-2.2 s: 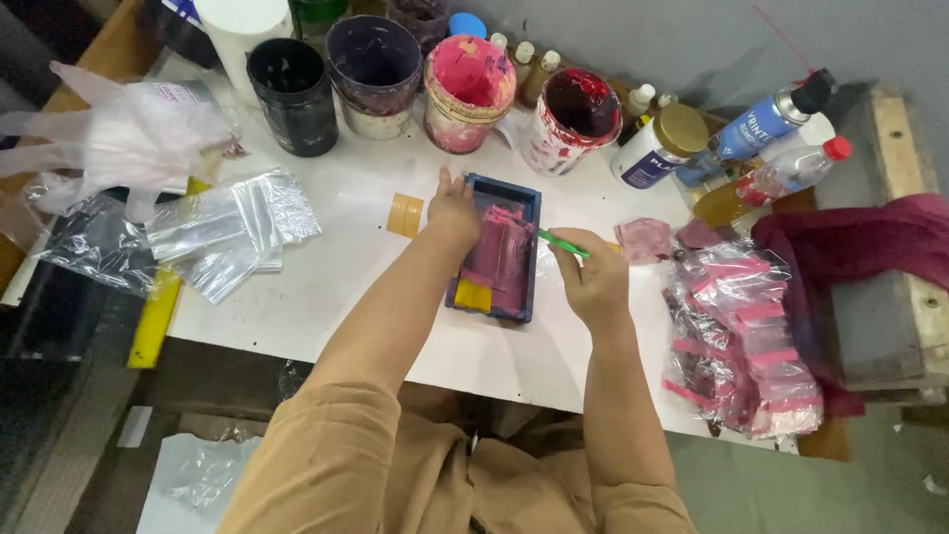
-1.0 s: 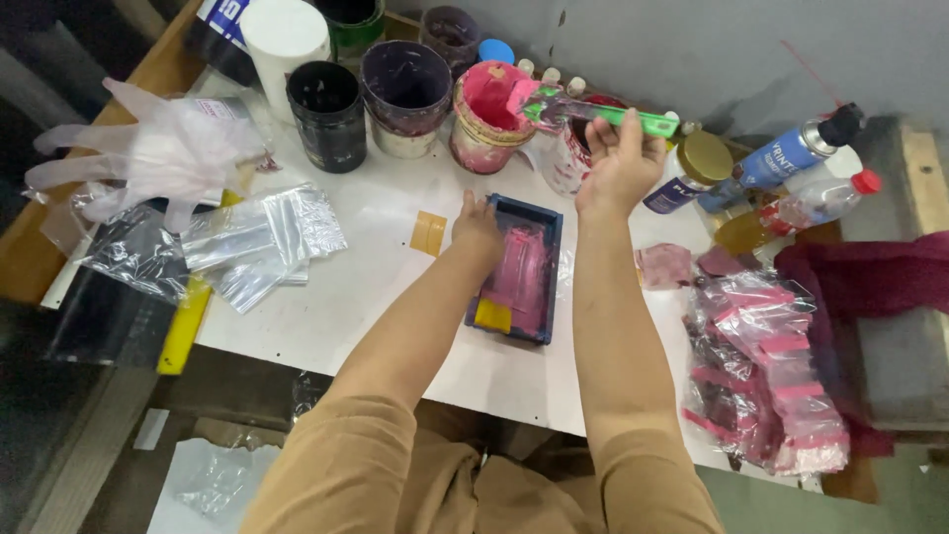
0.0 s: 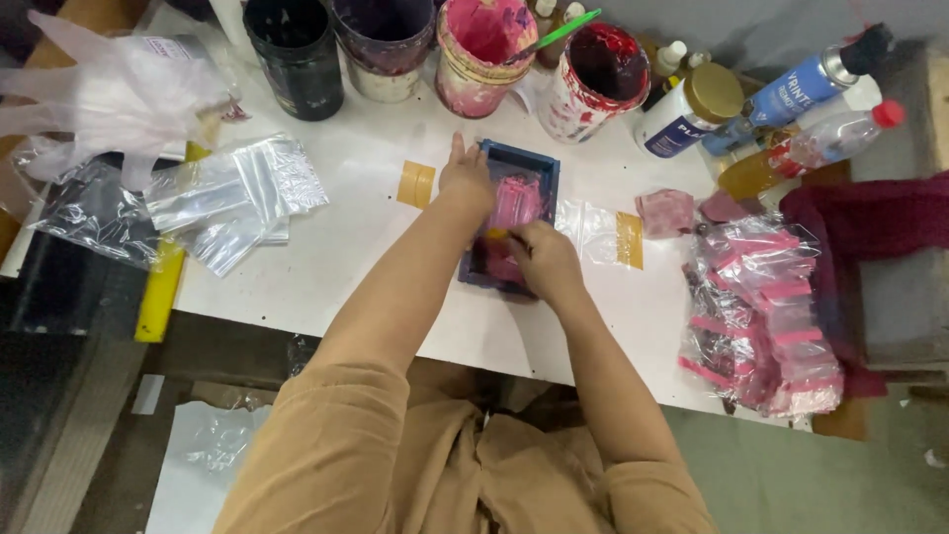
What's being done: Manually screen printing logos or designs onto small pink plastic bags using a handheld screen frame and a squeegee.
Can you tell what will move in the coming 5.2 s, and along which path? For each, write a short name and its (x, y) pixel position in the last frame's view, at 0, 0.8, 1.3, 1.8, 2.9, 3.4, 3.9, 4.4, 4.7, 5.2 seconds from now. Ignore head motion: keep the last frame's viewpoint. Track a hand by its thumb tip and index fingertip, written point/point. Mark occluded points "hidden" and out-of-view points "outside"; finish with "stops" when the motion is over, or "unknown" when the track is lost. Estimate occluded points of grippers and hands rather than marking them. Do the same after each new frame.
small yellow squeegee: (498, 234) (503, 254) (495, 251) (534, 181) (515, 184) (512, 195) (501, 262) (525, 181) (516, 184) (499, 254)
left hand: (476, 198)/(487, 179) (468, 199)/(485, 179) (466, 202)/(485, 180) (464, 193)/(482, 177) (458, 204)/(484, 183) (464, 199)/(485, 183) (470, 196)/(487, 179) (466, 203)/(488, 184) (463, 201)/(486, 182) (488, 194)/(488, 177)
right hand: (509, 240)/(509, 234) (516, 265)/(517, 260) (509, 261)/(506, 252) (546, 193)/(545, 184) (533, 192)/(523, 191) (530, 199)/(519, 204) (524, 270)/(514, 268) (539, 188)/(536, 184) (530, 187)/(526, 187) (523, 257)/(511, 258)

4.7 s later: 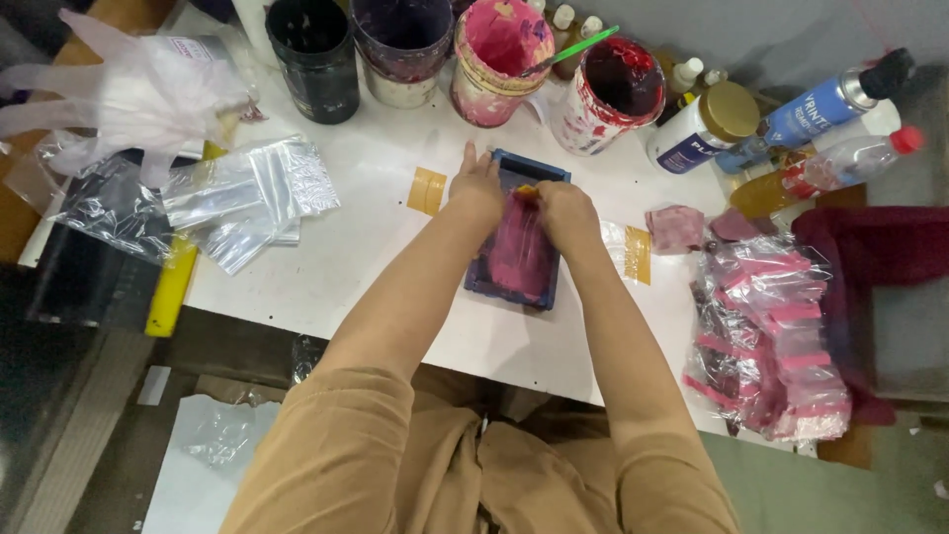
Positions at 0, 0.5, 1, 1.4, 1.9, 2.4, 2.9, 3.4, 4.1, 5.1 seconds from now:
small yellow squeegee: (526, 193) (506, 262) (532, 201) (521, 197) (506, 274) (527, 192) (504, 275) (511, 291) hidden hidden
left hand: (473, 209)/(497, 191) (498, 203)/(499, 186) (489, 204)/(497, 191) (479, 204)/(495, 189) (483, 201)/(496, 191) (477, 203)/(492, 194) (479, 204)/(494, 194) (488, 210)/(496, 180) (585, 253)/(550, 173) (554, 240)/(529, 169)
right hand: (540, 197)/(537, 196) (530, 267)/(518, 267) (544, 211)/(541, 205) (535, 202)/(531, 203) (522, 288)/(520, 276) (540, 196)/(539, 197) (528, 282)/(521, 282) (553, 285)/(568, 259) (585, 259)/(607, 240) (573, 257)/(585, 239)

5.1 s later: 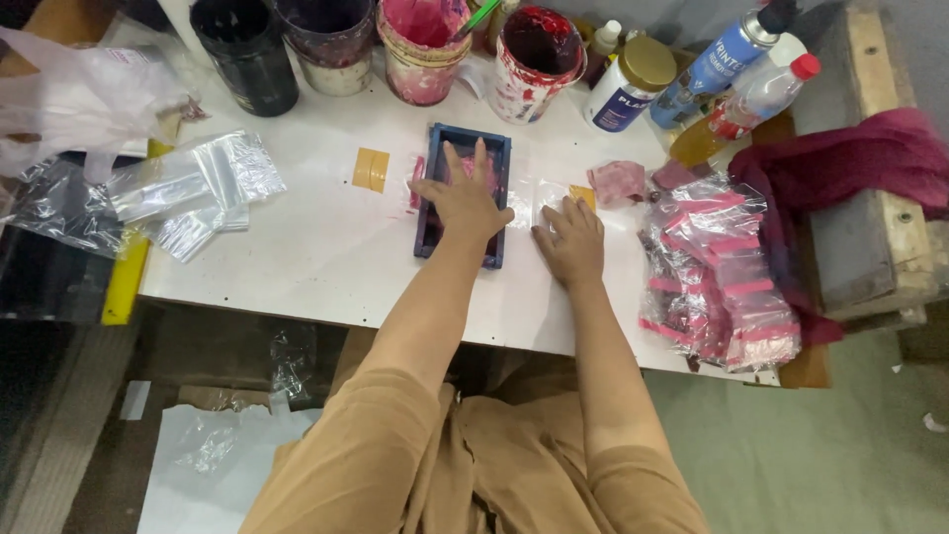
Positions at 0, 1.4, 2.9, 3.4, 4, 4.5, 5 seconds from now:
small yellow squeegee: hidden (429, 243) (335, 264) (316, 262) stops
blue screen printing frame: (464, 196) (454, 181) (333, 198) (332, 199) (332, 199) (340, 201) (341, 201)
left hand: (510, 210)/(478, 145) (502, 196)/(438, 117) (397, 217)/(339, 139) (444, 246)/(439, 214) (436, 255)/(442, 217) (329, 226)/(290, 181) (283, 235)/(270, 207)
right hand: (535, 228)/(545, 210) (540, 230)/(549, 213) (558, 222)/(573, 210) (567, 221)/(589, 215) (573, 225)/(592, 216) (575, 225)/(589, 216) (377, 261)/(382, 241)

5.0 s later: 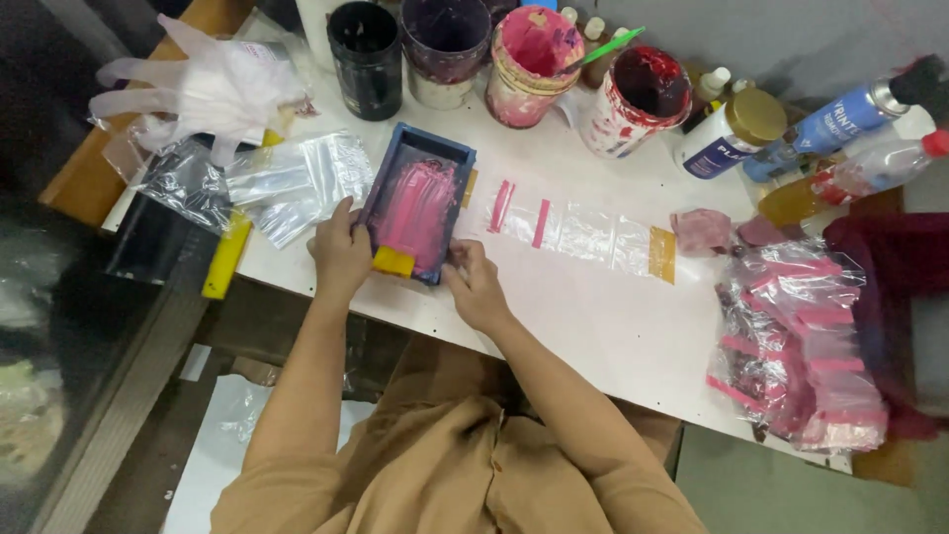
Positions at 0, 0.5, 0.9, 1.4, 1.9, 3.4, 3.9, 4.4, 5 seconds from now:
small yellow squeegee: (393, 261) (533, 285) (592, 301) (584, 297) (583, 289) stops
blue screen printing frame: (417, 203) (539, 217) (599, 241) (590, 238) stops
left hand: (360, 228)/(352, 200) (488, 294)/(486, 236) (558, 304)/(557, 251) (544, 296)/(549, 246) (548, 288)/(552, 280) (547, 286)/(546, 288) stops
right hand: (445, 268)/(453, 249) (571, 288)/(582, 281) (638, 309)/(643, 310) (620, 309)/(622, 317) (622, 301)/(620, 311) (614, 306)/(609, 313) (617, 306)/(610, 311) (615, 304)/(607, 309) (614, 299)/(607, 303)

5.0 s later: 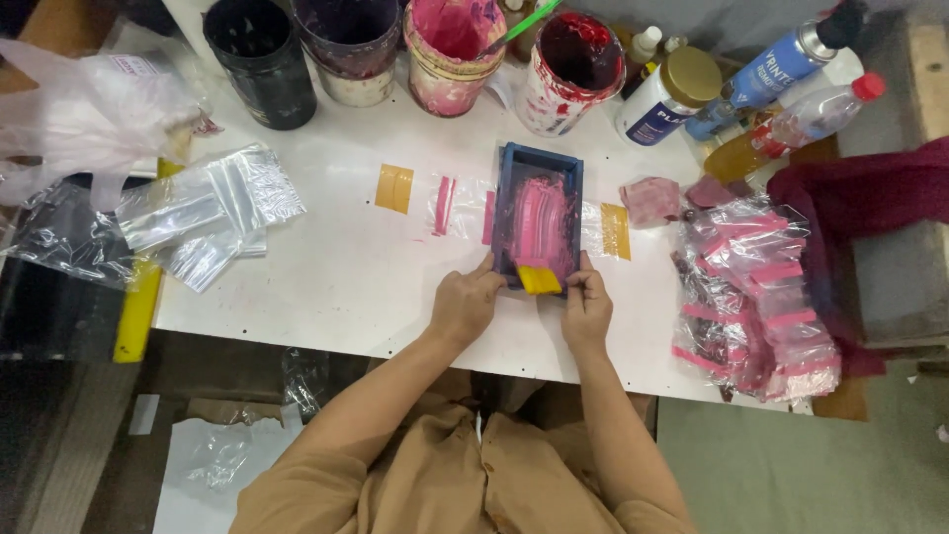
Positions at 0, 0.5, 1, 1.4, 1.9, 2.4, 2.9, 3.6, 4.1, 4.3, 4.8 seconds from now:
small yellow squeegee: (538, 277) (537, 277) (537, 276) (534, 280) (528, 283) (532, 252) (557, 205) (526, 227) (535, 254) (550, 193) (534, 190)
left hand: (504, 278)/(502, 289) (499, 277)/(501, 274) (492, 290)/(496, 277) (498, 260)/(502, 180) (508, 267)/(518, 178) (506, 269)/(514, 178) (507, 269)/(514, 180) (502, 271)/(513, 180) (506, 268)/(514, 178) (501, 268)/(514, 178) (502, 234)/(518, 177)
right hand: (574, 284)/(568, 290) (573, 282)/(567, 284) (547, 296)/(563, 274) (528, 303)/(536, 274) (536, 307)/(537, 285) (546, 256)/(543, 251) (571, 215)/(569, 208) (540, 240)/(536, 241) (557, 261)/(554, 255) (564, 203)/(563, 193) (546, 196)/(534, 192)

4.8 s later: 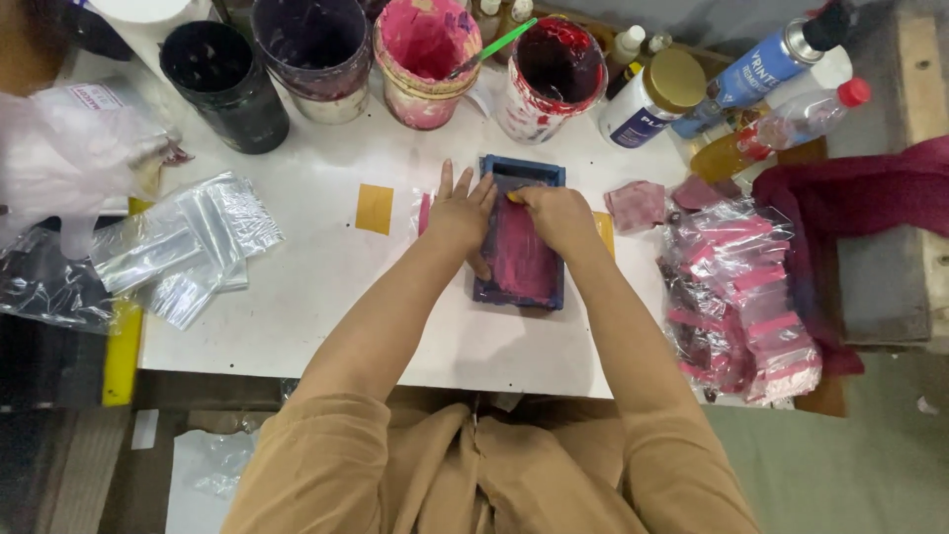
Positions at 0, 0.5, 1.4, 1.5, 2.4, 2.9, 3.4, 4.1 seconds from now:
small yellow squeegee: (515, 196) (508, 236) (515, 195) (512, 204) (510, 203) (515, 261) (519, 200) (533, 195)
left hand: (482, 247)/(497, 187) (478, 266)/(494, 186) (480, 257)/(496, 187) (479, 274)/(494, 187) stops
right hand: (527, 202)/(515, 198) (524, 239)/(508, 239) (521, 192)/(519, 196) (522, 206)/(515, 212) (517, 201)/(515, 212) (532, 266)/(521, 261) (530, 195)/(524, 208) (546, 204)/(540, 197)

